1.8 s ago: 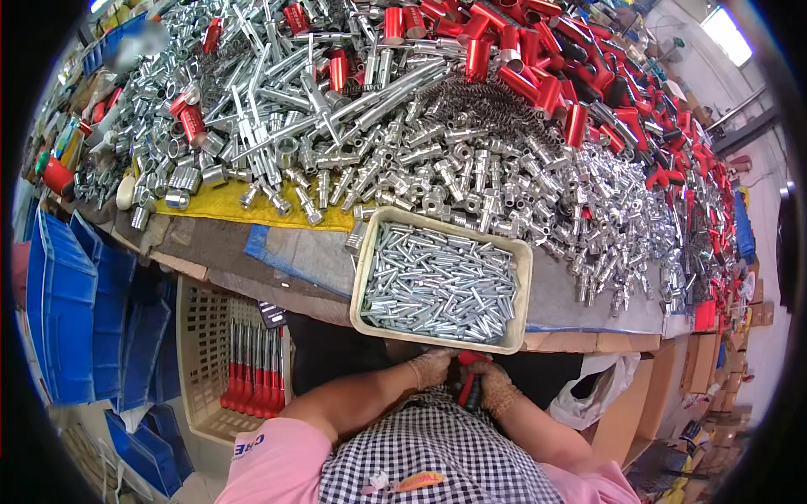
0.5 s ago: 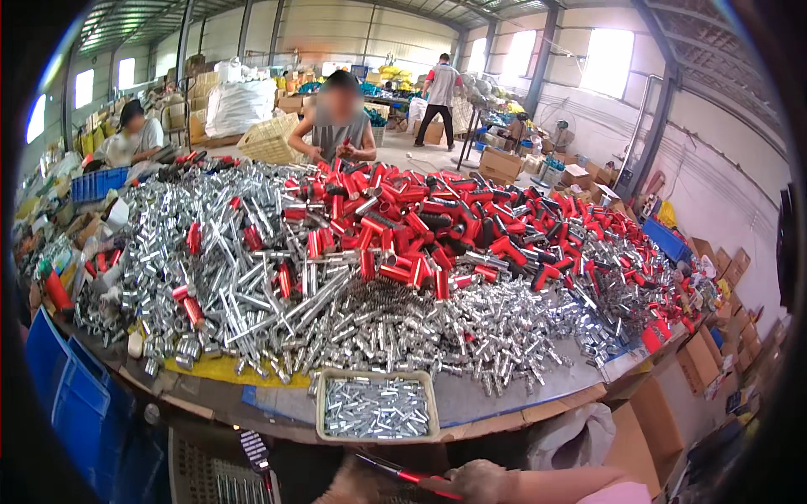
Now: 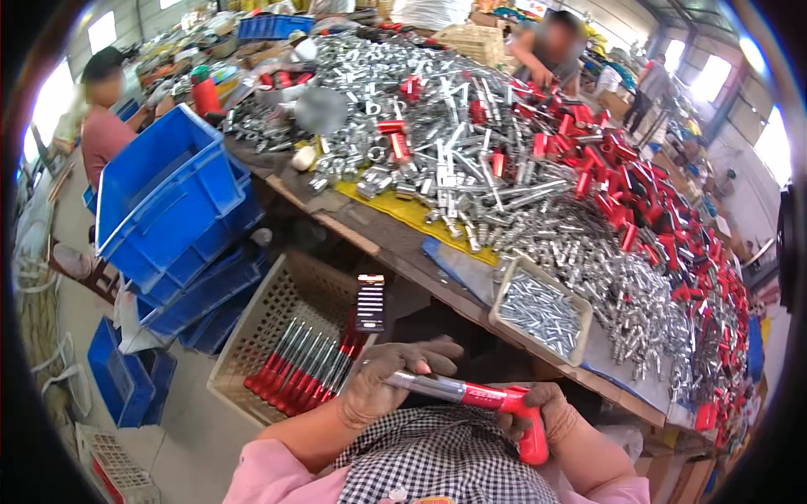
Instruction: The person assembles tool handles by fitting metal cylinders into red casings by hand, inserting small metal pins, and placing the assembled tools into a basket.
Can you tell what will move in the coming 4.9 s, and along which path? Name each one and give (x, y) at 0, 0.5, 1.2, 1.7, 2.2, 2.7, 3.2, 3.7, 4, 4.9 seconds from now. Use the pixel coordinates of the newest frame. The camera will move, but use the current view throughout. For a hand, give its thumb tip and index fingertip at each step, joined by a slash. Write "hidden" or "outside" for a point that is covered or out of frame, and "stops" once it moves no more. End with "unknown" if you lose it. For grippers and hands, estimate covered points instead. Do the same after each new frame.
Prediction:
assembled tool with red handle and metal shaft: (477, 396) (317, 340) (305, 359) (297, 381) hidden hidden hidden hidden hidden hidden
silver metal cylinder: hidden hidden hidden hidden hidden hidden hidden (527, 259) (562, 316) hidden
left hand: (395, 353)/(419, 353) (320, 369)/(311, 361) (338, 371)/(323, 365) (337, 370)/(334, 361) (366, 271)/(361, 257) (433, 195)/(429, 187) (425, 182)/(423, 182) (500, 285)/(501, 279) (532, 332)/(537, 315) (544, 334)/(533, 311)
right hand: (539, 394)/(482, 391) (398, 340)/(356, 355) (480, 384)/(474, 383) (461, 389)/(458, 386) (459, 378)/(450, 363) (527, 361)/(519, 345) (517, 347)/(501, 330) (545, 281)/(518, 269) (592, 292)/(574, 271) (611, 329)/(603, 318)

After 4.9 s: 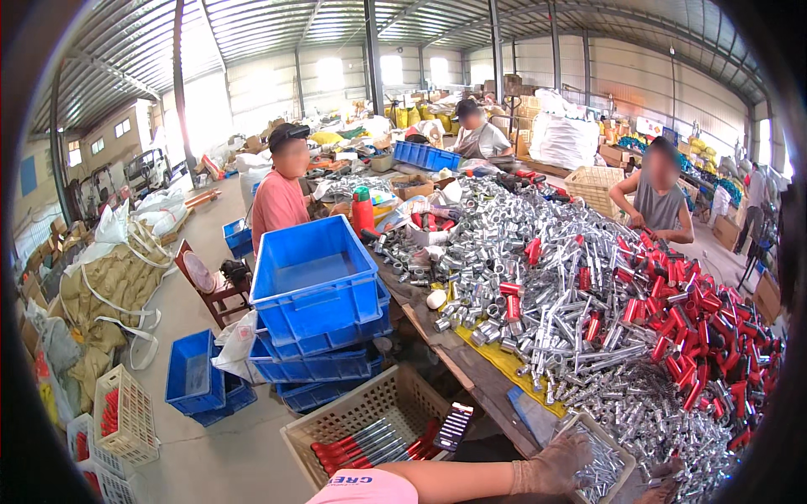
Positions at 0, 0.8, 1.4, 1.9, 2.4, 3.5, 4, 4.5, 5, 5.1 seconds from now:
left hand: (587, 481)/(586, 460) (580, 482)/(573, 469) (583, 481)/(574, 471) (580, 480)/(570, 473) (581, 480)/(569, 473) (584, 479)/(577, 466) (585, 478)/(578, 467) (582, 482)/(573, 473) (585, 479)/(577, 467) (584, 480)/(577, 466)
right hand: (650, 483)/(648, 472) (647, 486)/(659, 477) (650, 483)/(660, 476) (647, 486)/(657, 480) (646, 485)/(654, 481) (645, 484)/(653, 482) (646, 485)/(653, 483) (648, 483)/(646, 485) (658, 487)/(656, 477) (667, 492)/(660, 480)

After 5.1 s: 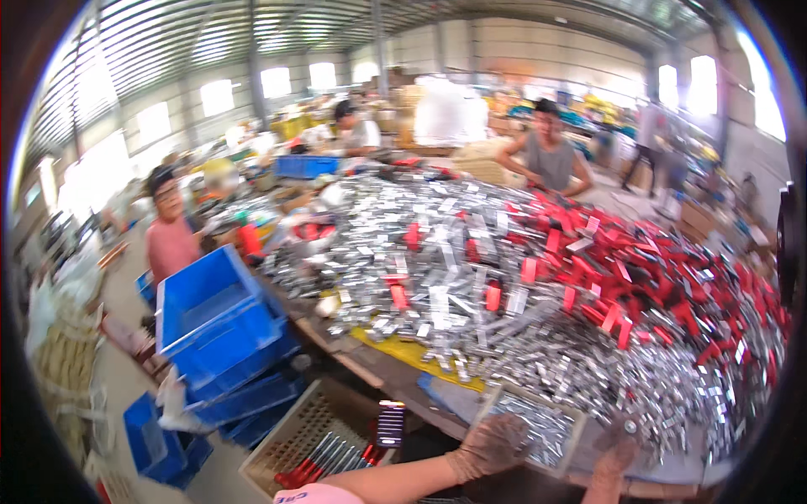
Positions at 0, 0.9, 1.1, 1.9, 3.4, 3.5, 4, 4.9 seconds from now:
silver metal cylinder: (629, 426) (599, 437) (583, 436) (578, 421) hidden hidden hidden hidden
left hand: (533, 444)/(520, 433) (515, 444)/(512, 433) (529, 413)/(533, 397) (652, 336)/(652, 325) (476, 363)/(466, 349) stops
right hand: (636, 431)/(623, 421) (598, 443)/(582, 442) (578, 440)/(569, 437) (580, 436)/(584, 415) (605, 426)/(606, 413) stops

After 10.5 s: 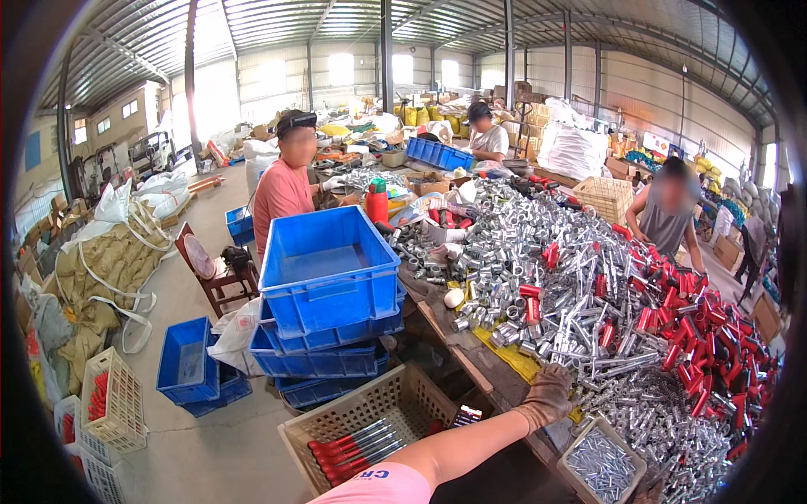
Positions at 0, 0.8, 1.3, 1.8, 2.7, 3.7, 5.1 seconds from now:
left hand: (577, 396)/(566, 376) (579, 395)/(565, 381) (576, 388)/(570, 371) (573, 391)/(572, 381) (576, 389)/(573, 373) (605, 339)/(611, 333) (610, 336)/(608, 328)

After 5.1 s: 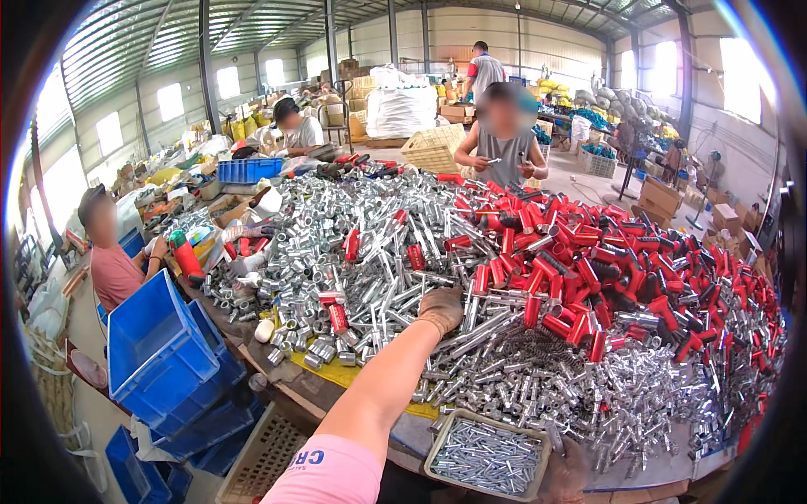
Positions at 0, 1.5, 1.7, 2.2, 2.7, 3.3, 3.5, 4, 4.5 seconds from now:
silver metal cylinder: (555, 437) (545, 442) (543, 441) (541, 443) (542, 440) (543, 431) (551, 435) (528, 458) (509, 474)
silver stepped metal fitting: hidden hidden hidden hidden hidden (447, 348) (435, 342) (418, 411) (481, 470)
left hand: (459, 303)/(455, 293) (459, 285)/(436, 274) (471, 277)/(442, 268) (462, 267)/(438, 259) (456, 267)/(432, 263) (446, 332)/(439, 322) (428, 357)/(415, 341) (414, 415)/(421, 402) (497, 477)/(502, 460)
right hand: (553, 453)/(557, 439) (549, 456)/(555, 441) (541, 461)/(547, 446) (546, 457)/(550, 441) (548, 456)/(555, 438) (546, 449)/(553, 434) (547, 449)/(555, 433) (522, 473)/(520, 460) (507, 493)/(521, 465)

